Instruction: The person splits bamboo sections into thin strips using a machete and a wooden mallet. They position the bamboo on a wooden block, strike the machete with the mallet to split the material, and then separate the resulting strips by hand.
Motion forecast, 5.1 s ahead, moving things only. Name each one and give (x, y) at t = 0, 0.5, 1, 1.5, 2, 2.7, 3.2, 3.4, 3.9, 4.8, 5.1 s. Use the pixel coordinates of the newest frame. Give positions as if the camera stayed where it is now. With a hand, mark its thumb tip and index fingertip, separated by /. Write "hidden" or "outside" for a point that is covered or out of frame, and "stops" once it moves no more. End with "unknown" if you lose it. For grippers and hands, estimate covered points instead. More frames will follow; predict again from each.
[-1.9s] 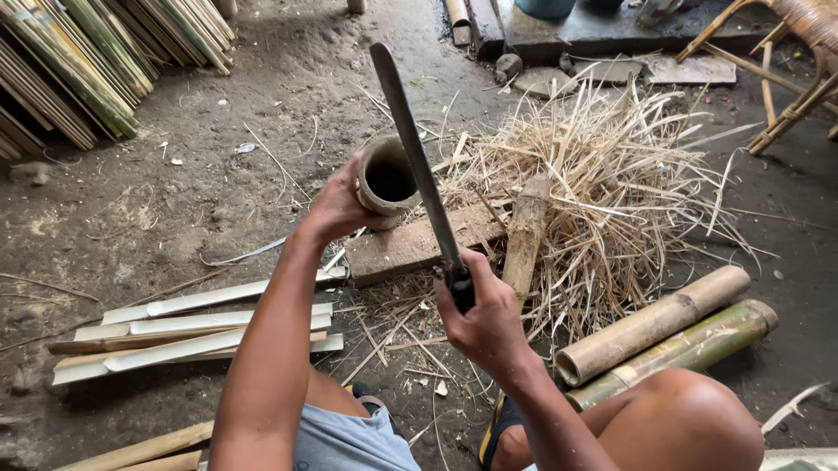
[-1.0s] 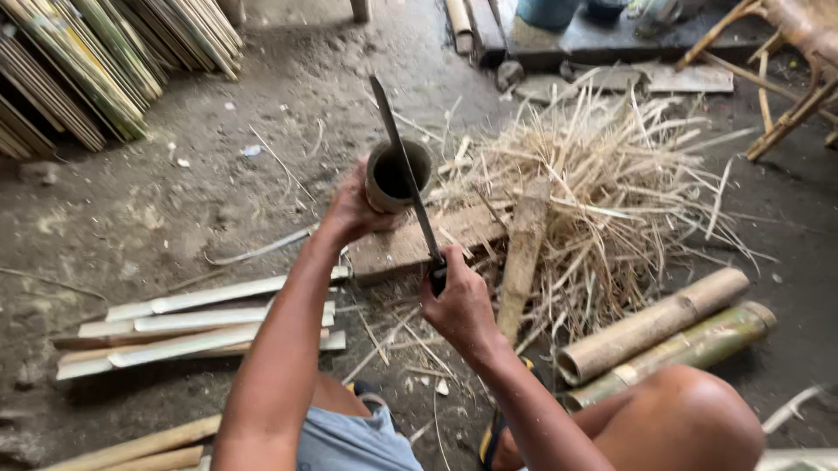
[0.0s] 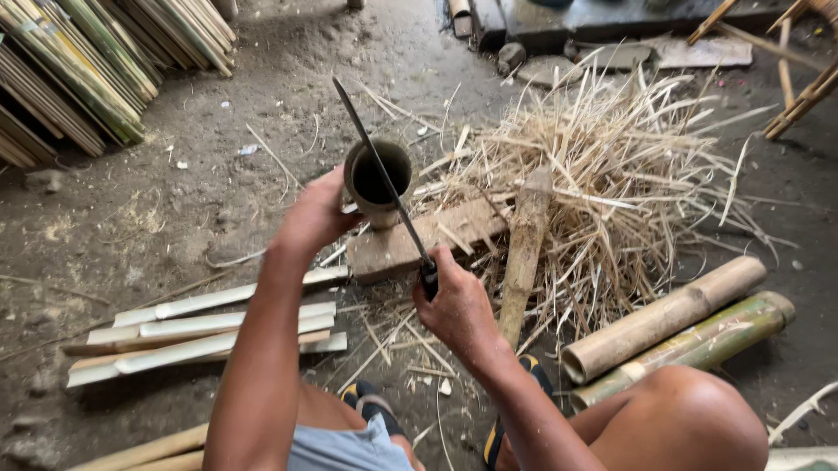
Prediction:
machete with black handle: (393, 196) (409, 196) (465, 177) (463, 146) (383, 128) (364, 126) (367, 117) (370, 115) (358, 162) (353, 166) (346, 167)
wooden club mallet: (525, 249) (525, 249) (525, 249) (522, 251) (521, 83) (580, 1) (432, 58) (450, 13) (454, 41) (495, 10) (427, 75)
bamboo section: (378, 190) (385, 187) (440, 168) (443, 148) (384, 151) (374, 164) (380, 150) (381, 150) (378, 161) (376, 150) (371, 149)
left hand: (368, 198)/(362, 167) (434, 42)/outside (485, 251)/(473, 253) (482, 230)/(467, 240) (378, 196)/(363, 206) (348, 214)/(334, 221) (336, 204)/(333, 210) (348, 198)/(340, 199) (364, 214)/(334, 223) (332, 227)/(322, 231) (329, 221)/(321, 225)
right hand: (421, 286)/(431, 265) (415, 264)/(428, 248) (521, 251)/(523, 250) (488, 296)/(503, 297) (483, 197)/(527, 161) (491, 95)/outside (456, 180)/(505, 85) (452, 160)/(521, 60) (468, 167)/(515, 60) (490, 148)/(496, 67) (475, 185)/(506, 98)

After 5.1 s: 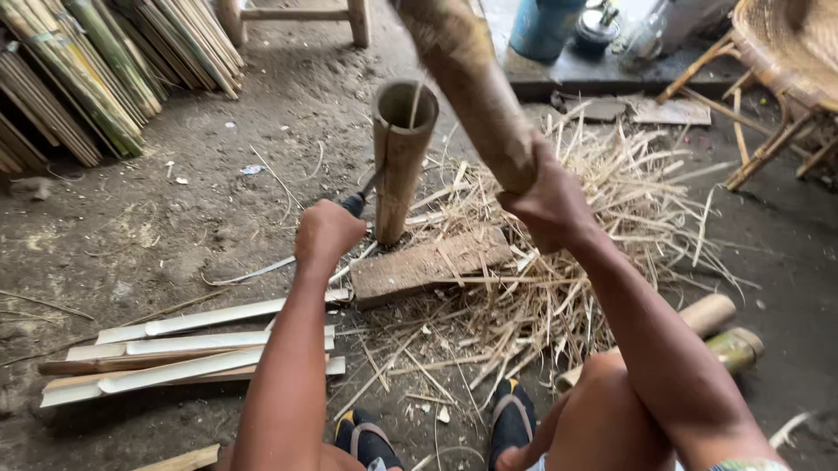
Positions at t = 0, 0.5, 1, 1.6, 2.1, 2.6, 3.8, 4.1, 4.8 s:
machete with black handle: (373, 179) (359, 211) (363, 215) (366, 199) (363, 208) (360, 198) (359, 211) (354, 244) (410, 254)
wooden club mallet: (482, 98) (361, 169) (337, 134) (659, 33) (452, 153) (501, 94) (490, 109) (454, 170) (519, 269)
bamboo section: (398, 164) (404, 146) (417, 138) (393, 171) (392, 174) (389, 163) (393, 174) (405, 178) (423, 164)
left hand: (354, 229)/(345, 233) (369, 231)/(354, 235) (363, 235)/(354, 234) (352, 241)/(339, 244) (348, 245)/(332, 250) (341, 242)/(331, 246) (329, 255)/(322, 257) (348, 267)/(334, 266) (428, 240)/(409, 256)
right hand: (500, 200)/(531, 125) (462, 252)/(451, 186) (447, 244)/(457, 187) (592, 122)/(618, 58) (466, 217)/(495, 177) (451, 201)/(483, 166) (467, 198)/(492, 170) (458, 235)/(491, 208) (443, 270)/(456, 269)

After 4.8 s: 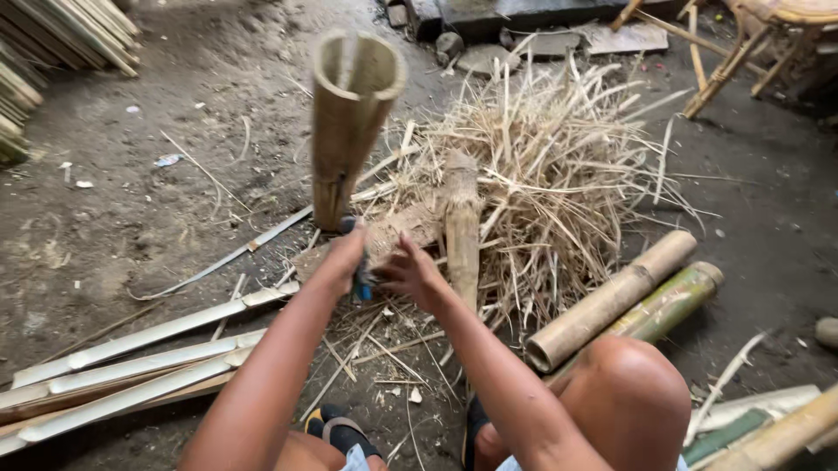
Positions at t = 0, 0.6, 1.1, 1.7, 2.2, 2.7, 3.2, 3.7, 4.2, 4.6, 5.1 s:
machete with black handle: (351, 235) (389, 241) (382, 221) (312, 115) (248, 173) (242, 177) (250, 171) (324, 99) (283, 97) outside outside
bamboo section: (346, 131) (336, 182) (270, 137) (305, 246) (301, 248) (302, 247) (302, 241) (290, 179) (304, 200) (308, 156) (254, 133)
left hand: (367, 219)/(352, 237) (441, 170)/(394, 100) (323, 123)/(213, 83) (328, 256)/(279, 229) (324, 254)/(272, 240) (325, 256)/(271, 233) (323, 253)/(277, 232) (332, 206)/(263, 166) (344, 204)/(278, 172) (342, 205)/(319, 193) outside
right hand: (389, 248)/(406, 243) (425, 276)/(427, 265) (404, 295)/(412, 276) (355, 256)/(364, 234) (333, 296)/(332, 256) (333, 294)/(327, 256) (340, 287)/(341, 269) (390, 220)/(405, 195) (371, 193)/(385, 173) (397, 140)/(395, 110) (375, 86)/(380, 52)

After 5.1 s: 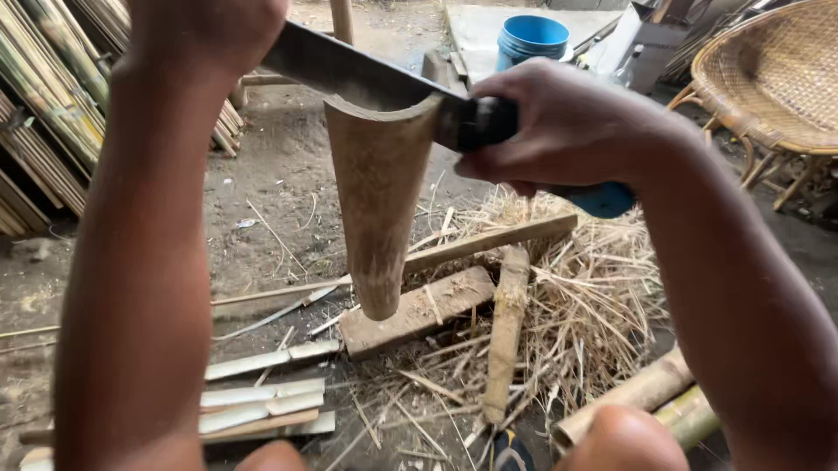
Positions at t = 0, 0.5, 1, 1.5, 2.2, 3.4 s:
machete with black handle: (399, 92) (382, 211) (396, 277) (453, 321) (434, 201) (405, 207)
bamboo section: (378, 203) (391, 187) (397, 221) (430, 215) (391, 278) (405, 288)
thin bamboo strip: hidden hidden (440, 176) (503, 301) stops
left hand: outside/(269, 17) (314, 142)/(312, 173) (361, 211)/(352, 178) (460, 232)/(421, 193) (411, 292)/(403, 297) (423, 295)/(421, 287)
right hand: (471, 182)/(474, 162) (428, 250)/(431, 238) (400, 313)/(406, 306) (471, 373)/(478, 362) (447, 330)/(461, 298) (440, 331)/(444, 281)

